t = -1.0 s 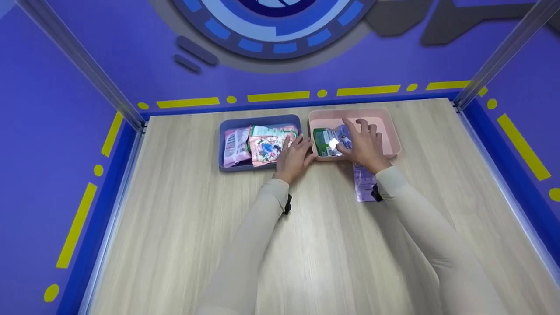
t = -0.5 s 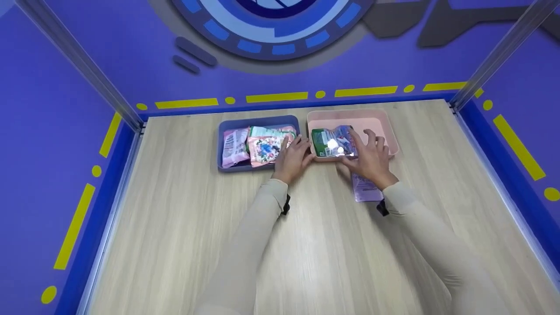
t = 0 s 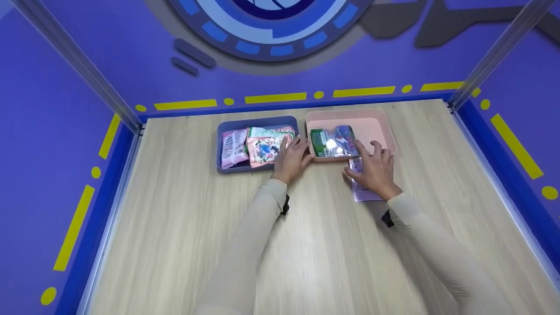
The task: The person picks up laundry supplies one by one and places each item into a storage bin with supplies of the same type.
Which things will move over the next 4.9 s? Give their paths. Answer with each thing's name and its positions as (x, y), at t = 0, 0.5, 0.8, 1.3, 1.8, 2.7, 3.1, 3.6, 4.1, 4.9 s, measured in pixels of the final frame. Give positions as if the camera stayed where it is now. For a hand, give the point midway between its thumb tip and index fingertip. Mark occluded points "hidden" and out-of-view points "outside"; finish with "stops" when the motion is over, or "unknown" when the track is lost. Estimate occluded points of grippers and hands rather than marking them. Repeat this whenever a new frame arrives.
light purple laundry packet: (364, 179) (364, 179) (364, 180) (367, 181) (368, 182) (371, 182) (371, 181) (372, 182) (374, 180) (378, 170)
right hand: (353, 159) (355, 166) (358, 168) (362, 170) (365, 173) (368, 172) (369, 173) (370, 174) (372, 173) (376, 162)

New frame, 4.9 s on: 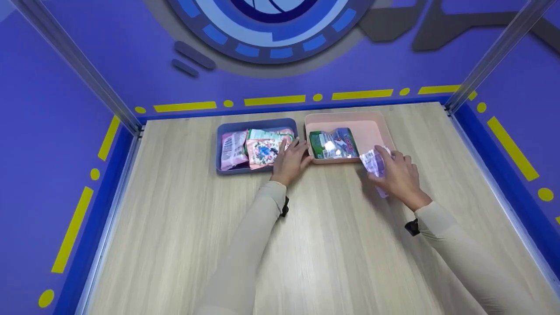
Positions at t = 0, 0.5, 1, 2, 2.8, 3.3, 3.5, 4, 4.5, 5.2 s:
light purple laundry packet: (376, 171) (374, 158) (369, 146) (358, 134) (354, 135) stops
right hand: (375, 164) (372, 153) (366, 141) (355, 127) (349, 128) (346, 133) (347, 134) (348, 135) (349, 129) (364, 151)

